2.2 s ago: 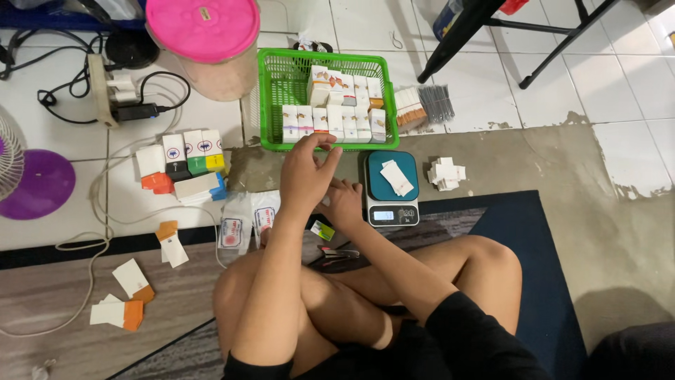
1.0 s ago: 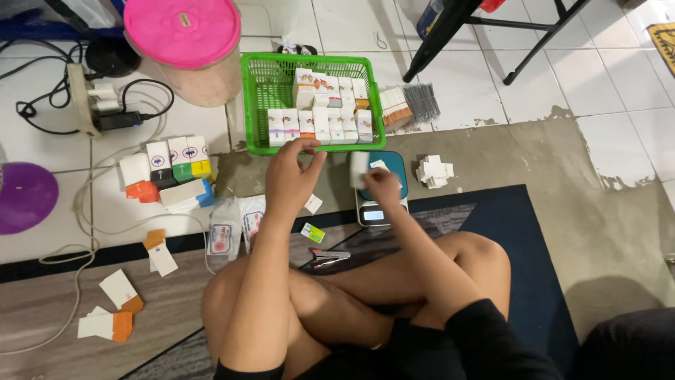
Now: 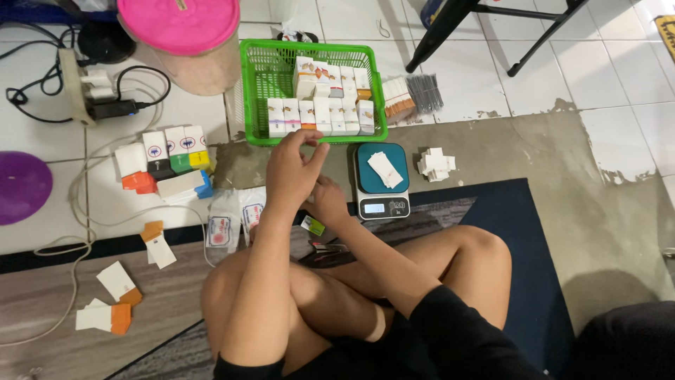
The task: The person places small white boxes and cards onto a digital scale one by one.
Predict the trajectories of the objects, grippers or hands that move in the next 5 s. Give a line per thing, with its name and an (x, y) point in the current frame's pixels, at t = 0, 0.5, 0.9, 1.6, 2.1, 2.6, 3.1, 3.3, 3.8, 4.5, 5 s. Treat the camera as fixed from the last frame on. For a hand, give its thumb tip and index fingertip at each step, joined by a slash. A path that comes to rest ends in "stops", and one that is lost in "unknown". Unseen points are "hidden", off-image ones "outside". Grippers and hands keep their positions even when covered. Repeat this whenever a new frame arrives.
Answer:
white card: hidden hidden (342, 171) (382, 166) hidden hidden hidden hidden hidden hidden hidden
white card: hidden hidden (327, 187) (327, 187) (326, 183) (332, 178) (386, 165) (383, 169) hidden hidden hidden
left hand: (326, 148)/(321, 140) (323, 145)/(319, 139) (323, 146)/(319, 140) (328, 150)/(322, 144) (330, 149)/(326, 143) (331, 151)/(327, 145) (333, 151)/(327, 144) (330, 154)/(325, 148) (330, 154)/(325, 148) (333, 155)/(327, 149) (358, 171)/(352, 166)
right hand: (298, 201)/(308, 192) (308, 193)/(316, 195) (348, 175)/(349, 172) (383, 177)/(384, 173) (322, 208)/(328, 189) (339, 193)/(339, 179) (402, 171)/(400, 164) (396, 180)/(399, 170) (404, 174)/(406, 168) (389, 175)/(402, 161) (366, 198)/(368, 171)

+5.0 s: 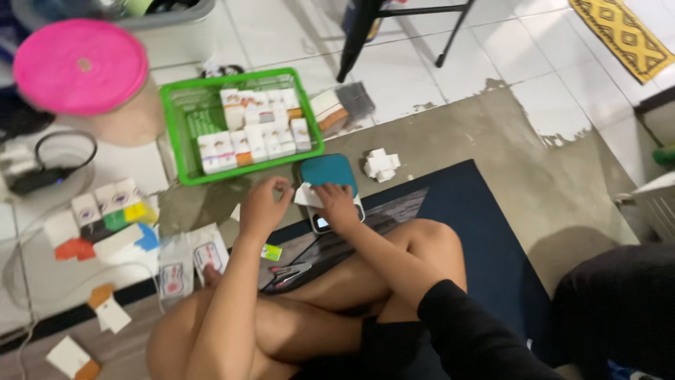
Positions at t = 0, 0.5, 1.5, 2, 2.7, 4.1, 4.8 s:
stack of white cards: (309, 196) (318, 193) (327, 188) (329, 187) (330, 187) (320, 195) (390, 144)
left hand: (291, 190)/(286, 186) (319, 201)/(316, 191) (324, 197)/(319, 190) (321, 195)/(316, 192) (322, 194)/(319, 192) (314, 196)/(312, 194) (237, 201)/(225, 191)
right hand: (317, 212)/(312, 185) (329, 190)/(327, 187) (337, 192)/(335, 184) (340, 190)/(340, 184) (343, 188)/(341, 184) (334, 192)/(334, 188) (402, 155)/(401, 155)

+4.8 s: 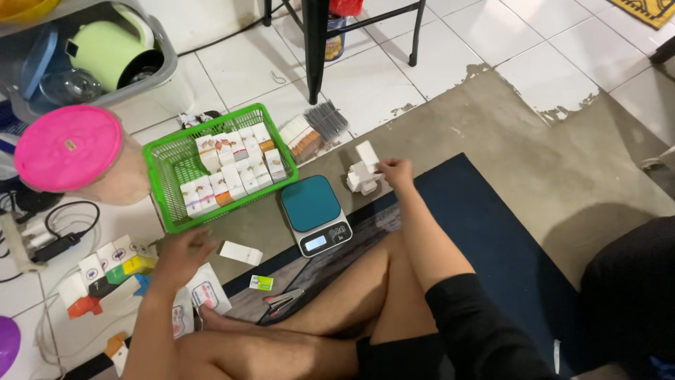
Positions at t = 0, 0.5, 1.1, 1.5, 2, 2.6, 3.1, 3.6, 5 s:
stack of white cards: (368, 156) (365, 167) (366, 173) stops
white card: (242, 252) (242, 252) (242, 252) (232, 256) (231, 252) (233, 248) (302, 205) (308, 209) (308, 209)
white card: hidden hidden hidden hidden hidden hidden (241, 254) (249, 252) (281, 240)
left hand: (214, 244)/(206, 235) (208, 246)/(203, 243) (229, 237)/(227, 237) (221, 230)/(218, 233) (221, 229)/(216, 231) (219, 231)/(216, 235) (222, 232)/(219, 233) (238, 259)/(238, 250) (280, 255)/(276, 235)
right hand: (380, 165)/(380, 166) (375, 175)/(378, 174) (336, 186)/(335, 182) (240, 265)/(242, 248) (241, 260)/(243, 249) (242, 252)/(245, 245) (309, 214)/(309, 208) (316, 191)/(314, 186) (296, 235)/(295, 226)

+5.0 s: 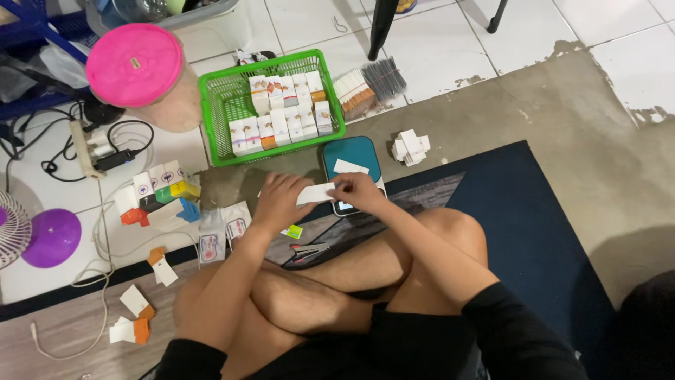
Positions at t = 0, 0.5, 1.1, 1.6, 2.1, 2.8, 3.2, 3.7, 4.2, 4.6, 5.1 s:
white card: (315, 193) (354, 155) (349, 163) (349, 164) (349, 163) (348, 162) (348, 162) (350, 163) hidden hidden hidden
small stack of white cards: hidden hidden hidden hidden hidden hidden (282, 189) (317, 186) (350, 161) stops
left hand: (312, 208)/(311, 188) (274, 194)/(275, 190) (270, 204)/(276, 189) (270, 206)/(276, 192) (271, 204)/(275, 199) (272, 202)/(275, 200) (273, 189)/(270, 194) (314, 188)/(316, 187) (295, 187)/(297, 174) (278, 195)/(277, 191) (270, 200)/(277, 192)
right hand: (331, 192)/(330, 183) (368, 160)/(372, 159) (367, 173)/(358, 168) (365, 172)/(358, 167) (363, 171)/(358, 165) (362, 172)/(359, 167) (362, 170)/(357, 166) (336, 188)/(333, 190) (364, 161)/(362, 160) (367, 168)/(369, 159) (372, 159)/(370, 154)

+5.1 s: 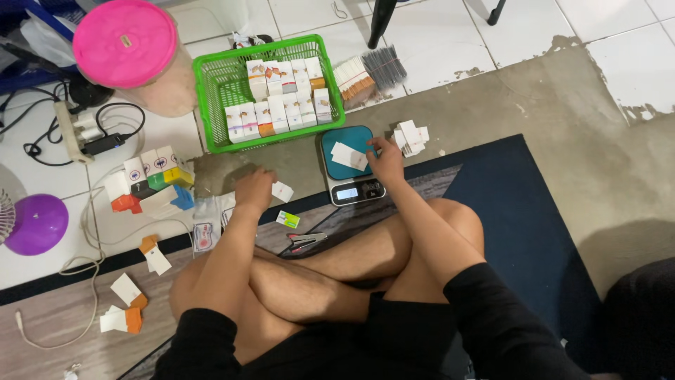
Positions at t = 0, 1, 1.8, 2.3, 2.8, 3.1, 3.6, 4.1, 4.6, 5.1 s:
white card: hidden hidden hidden hidden hidden hidden (347, 152) (353, 149) (354, 143) (304, 182)
left hand: (265, 190)/(271, 182) (269, 195)/(275, 184) (273, 194)/(276, 183) (273, 194)/(275, 183) (274, 193)/(274, 184) (274, 193)/(274, 184) (273, 193)/(274, 183) (278, 190)/(276, 183) (290, 181)/(287, 180) (301, 178)/(303, 190)
right hand: (369, 151)/(368, 146) (356, 168)/(356, 159) (358, 168)/(359, 164) (358, 166)/(359, 164) (358, 165)/(359, 164) (358, 165)/(359, 164) (361, 162)/(359, 163) (365, 158)/(362, 158) (370, 153)/(368, 151) (313, 189)/(319, 192)

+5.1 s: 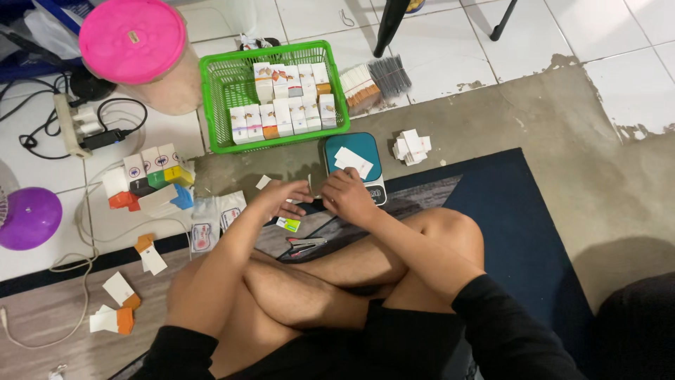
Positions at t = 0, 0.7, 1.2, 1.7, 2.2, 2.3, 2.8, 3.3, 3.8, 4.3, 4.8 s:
small stack of white cards: (353, 161) (353, 161) (353, 160) (345, 161) (344, 165) (345, 162) (351, 168) (352, 170) (351, 169) (339, 165) (330, 167)
left hand: (306, 180)/(306, 192) (283, 180)/(276, 179) (270, 180)/(268, 177) (270, 181)/(264, 168) (302, 174)/(303, 165) (307, 176)/(306, 164) (332, 184)/(333, 166) (338, 177)/(337, 173) (339, 173)/(338, 170) (326, 171)/(321, 163) (323, 168)/(316, 172)
right hand: (319, 192)/(325, 195) (340, 178)/(339, 178) (369, 155)/(369, 150) (352, 188)/(349, 160) (358, 174)/(355, 168) (358, 172)/(355, 166) (363, 171)/(361, 165) (361, 174)/(359, 169) (362, 175)/(359, 169) (355, 169)/(354, 165) (343, 178)/(349, 155)

